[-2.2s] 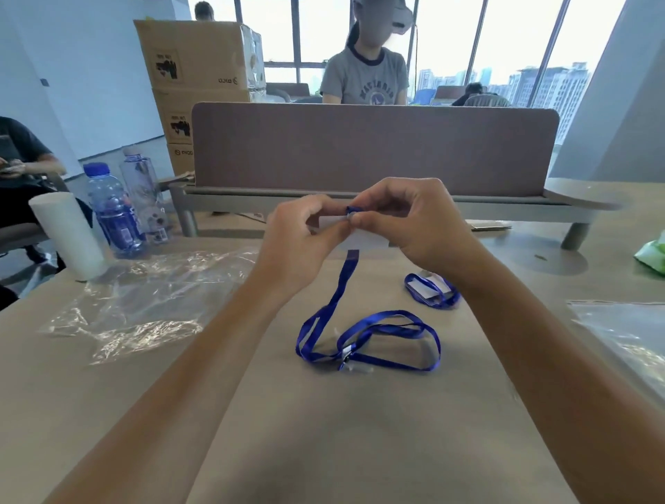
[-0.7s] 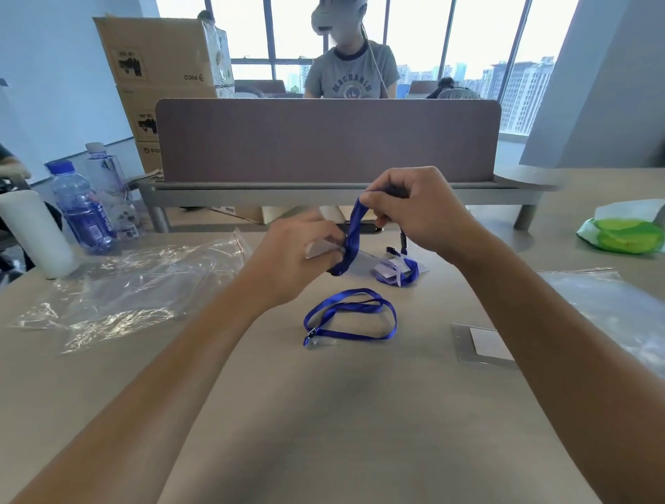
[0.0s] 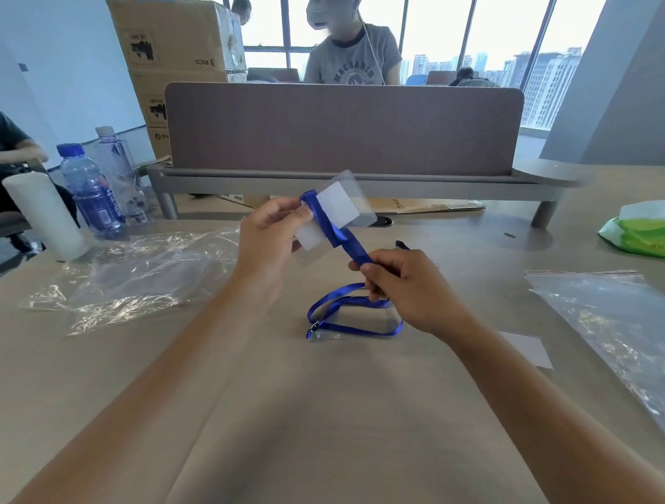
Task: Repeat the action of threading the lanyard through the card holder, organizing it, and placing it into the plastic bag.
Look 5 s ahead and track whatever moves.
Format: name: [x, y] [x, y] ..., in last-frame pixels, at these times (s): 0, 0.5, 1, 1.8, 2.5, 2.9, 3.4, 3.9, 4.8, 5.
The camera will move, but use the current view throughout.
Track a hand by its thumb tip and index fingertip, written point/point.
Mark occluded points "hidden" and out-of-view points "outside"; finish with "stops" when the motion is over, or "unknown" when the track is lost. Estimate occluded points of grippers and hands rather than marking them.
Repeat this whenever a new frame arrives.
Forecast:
clear card holder with blue lanyard attached: [328, 216] [340, 239] [344, 276] [327, 283] [274, 279] [291, 254] [304, 249] [296, 246] [300, 326] [280, 328]
clear zip bag with red seal: [146, 270] [146, 270] [146, 270] [146, 270] [146, 270] [146, 270] [147, 266] [166, 261] [194, 341] [193, 339]
left hand: [309, 210]/[310, 206] [332, 227]/[332, 232] [341, 259]/[341, 258] [317, 271]/[320, 267] [270, 270]/[260, 262] [251, 253]/[236, 248] [247, 230]/[234, 232] [243, 247]/[246, 250] [292, 296]/[289, 306] [280, 287]/[285, 293]
right hand: [367, 265]/[355, 275] [368, 254]/[359, 249] [362, 249]/[361, 248] [339, 251]/[338, 248] [281, 266]/[277, 262] [298, 242]/[299, 239] [310, 236]/[311, 234] [310, 229]/[310, 234] [323, 288]/[318, 303] [303, 328]/[312, 340]

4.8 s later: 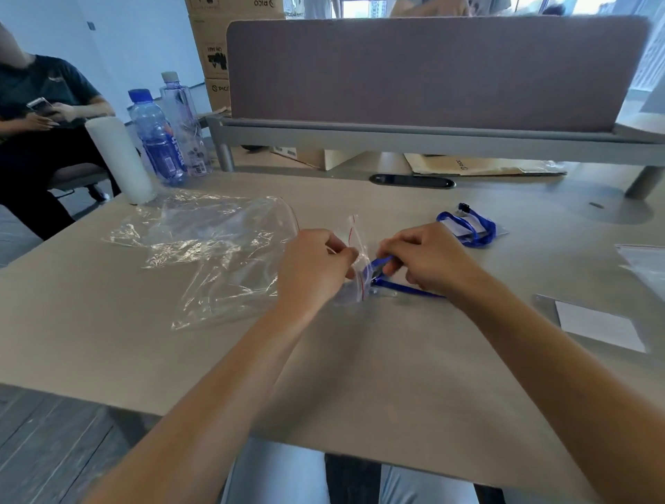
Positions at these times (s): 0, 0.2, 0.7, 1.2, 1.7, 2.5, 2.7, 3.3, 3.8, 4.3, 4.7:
clear card holder with blue lanyard attached: [359, 279] [337, 280] [324, 266] [349, 242] [422, 200] [601, 235] [629, 239] [568, 218] [513, 221] [534, 234] [575, 225]
clear zip bag with red seal: [260, 281] [258, 278] [290, 270] [347, 244] [457, 130] [608, 159] [613, 172] [568, 175] [513, 188] [529, 187] [547, 164]
left hand: [352, 248]/[349, 257] [340, 239]/[344, 244] [337, 223]/[346, 221] [334, 151]/[343, 162] [379, 30]/[388, 41] [534, 42]/[548, 39] [532, 63]/[539, 60] [526, 79]/[533, 82] [497, 103]/[501, 103] [487, 87]/[490, 96] [482, 51]/[483, 60]
right hand: [385, 242]/[378, 257] [364, 279]/[372, 293] [372, 297]/[384, 290] [453, 219]/[462, 208] [638, 40]/[660, 11] [560, 52]/[566, 55] [564, 68]/[571, 72] [542, 88]/[539, 92] [515, 106]/[517, 111] [568, 120]/[575, 125] [661, 106]/[656, 113]

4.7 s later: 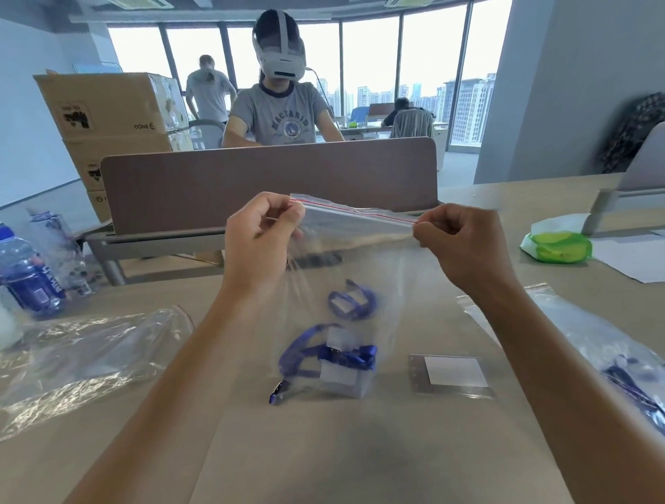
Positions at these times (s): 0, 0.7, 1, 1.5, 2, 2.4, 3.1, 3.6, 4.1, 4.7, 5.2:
clear card holder with blue lanyard attached: [344, 361] [370, 343] [420, 354] [635, 409] outside [631, 379] [641, 373] [641, 373] hidden hidden hidden
clear zip bag with red seal: [343, 296] [370, 281] [416, 284] [645, 315] outside [587, 357] [466, 341] stops
clear card holder with white card: [452, 373] [452, 373] [452, 373] [452, 373] [452, 373] [452, 373] [453, 370] [393, 369] [291, 322] [280, 319] [287, 330]
left hand: [298, 207]/[300, 211] [314, 198]/[317, 202] [350, 190]/[353, 194] [509, 181]/[510, 186] [540, 236]/[536, 242] [478, 290]/[472, 281] [457, 388]/[435, 347] [390, 391]/[384, 351] [272, 325]/[276, 316] [260, 322]/[266, 313] [268, 330]/[275, 320]
right hand: [418, 229]/[416, 234] [448, 219]/[452, 227] [503, 216]/[501, 222] outside outside [544, 310]/[566, 287] [482, 331]/[480, 316] [414, 375]/[411, 348] [347, 324]/[344, 330] [285, 389]/[275, 382] [330, 330]/[323, 319]

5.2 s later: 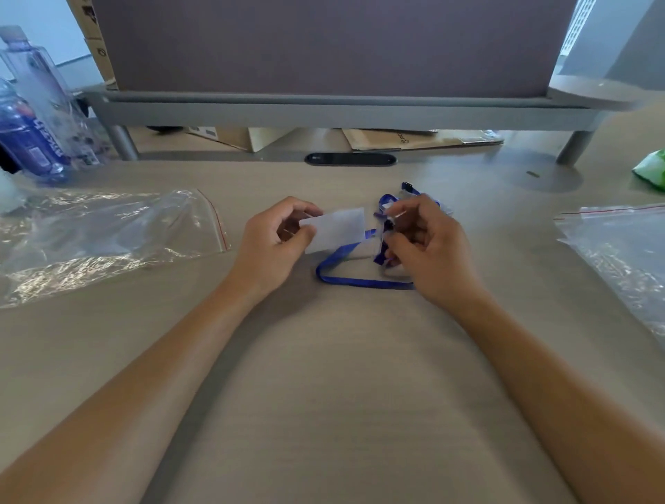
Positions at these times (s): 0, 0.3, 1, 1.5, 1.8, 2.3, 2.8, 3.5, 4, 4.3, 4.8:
clear card holder with white card: [334, 230] [347, 249] [366, 259] [365, 264] [365, 264] [360, 236] [347, 184] [369, 235] [358, 235] [357, 236] [382, 231]
blue lanyard with metal clip: [362, 262] [381, 269] [367, 280] [371, 285] [371, 286] [377, 277] [373, 294] [407, 221] [401, 225] [393, 218] [381, 230]
left hand: [310, 227]/[320, 215] [322, 238]/[334, 229] [346, 248]/[352, 240] [371, 262]/[362, 239] [372, 258]/[364, 245] [350, 232]/[346, 228] [335, 179]/[323, 178] [368, 237]/[370, 231] [359, 237]/[363, 230] [361, 236]/[365, 229] [367, 226]/[371, 217]
right hand: [391, 236]/[386, 219] [418, 218]/[411, 210] [373, 239]/[364, 235] [372, 242]/[370, 237] [370, 244]/[370, 237] [413, 211]/[382, 205] [372, 244]/[358, 233] [413, 201]/[406, 191] [412, 196]/[404, 188] [408, 189]/[403, 182] [399, 222]/[384, 220]

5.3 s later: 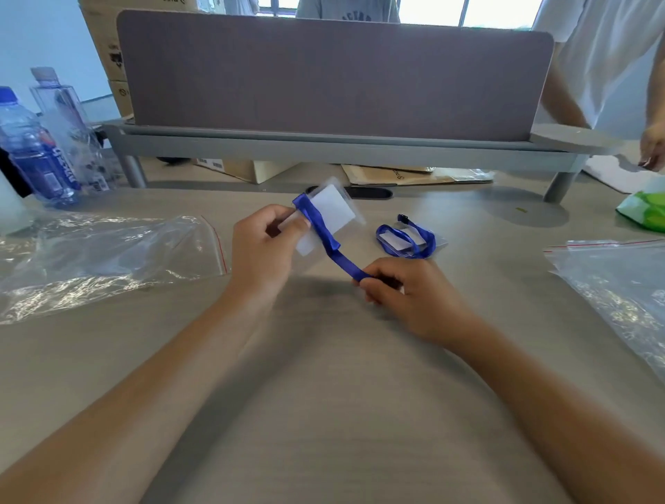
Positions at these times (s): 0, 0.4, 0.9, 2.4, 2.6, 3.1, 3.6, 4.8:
clear card holder with white card: [320, 217] [350, 251] [370, 269] [267, 235] [247, 228] [250, 234] [253, 236] [239, 242]
blue lanyard with metal clip: [330, 241] [365, 252] [378, 269] [261, 238] [243, 230] [246, 235] [249, 238] [234, 240]
clear zip bag with red seal: [112, 262] [112, 262] [112, 262] [112, 262] [112, 262] [107, 272] [108, 273] [110, 280]
left hand: [304, 219]/[307, 225] [350, 254]/[348, 253] [363, 266]/[359, 267] [197, 255]/[181, 238] [204, 251]/[192, 240] [220, 271]/[197, 263] [195, 262]/[203, 269] [204, 253]/[211, 252]
right hand: [366, 280]/[359, 287] [385, 253]/[385, 251] [385, 247]/[403, 251] [270, 219]/[270, 216] [255, 210]/[255, 207] [259, 212]/[260, 214] [261, 213]/[262, 218] [247, 220]/[250, 231]

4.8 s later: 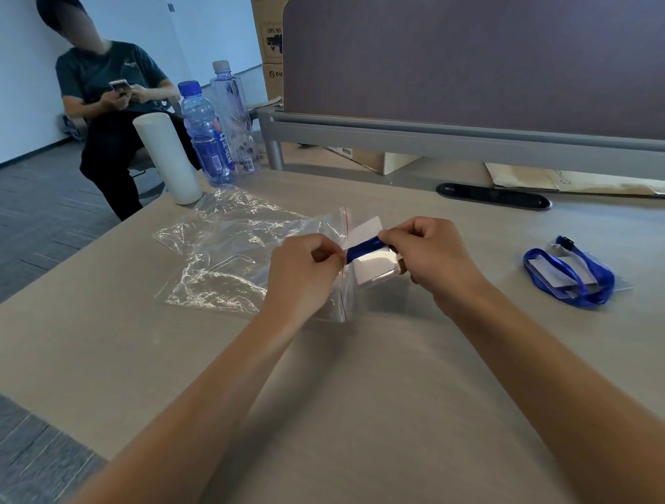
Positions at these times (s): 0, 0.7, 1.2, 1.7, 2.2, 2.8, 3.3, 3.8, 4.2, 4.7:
clear card holder with white card: [371, 251] [336, 300] [341, 296] [410, 310] [502, 299] [549, 367] [566, 368] [586, 382] [572, 381] [577, 364]
blue lanyard with metal clip: [366, 248] [347, 295] [343, 296] [411, 309] [506, 300] [583, 391] [597, 390] [625, 407] [604, 400] [604, 383]
clear zip bag with red seal: [255, 265] [261, 273] [290, 276] [356, 302] [517, 218] [612, 249] [606, 254] [602, 274] [572, 276] [576, 271]
left hand: [336, 257]/[343, 257] [339, 257]/[347, 260] [339, 221]/[340, 222] [398, 202]/[397, 213] [491, 16]/[496, 47] outside outside outside outside outside
right hand: [382, 229]/[383, 241] [353, 265]/[361, 288] [390, 316]/[380, 317] [482, 311]/[468, 297] outside outside outside outside outside outside

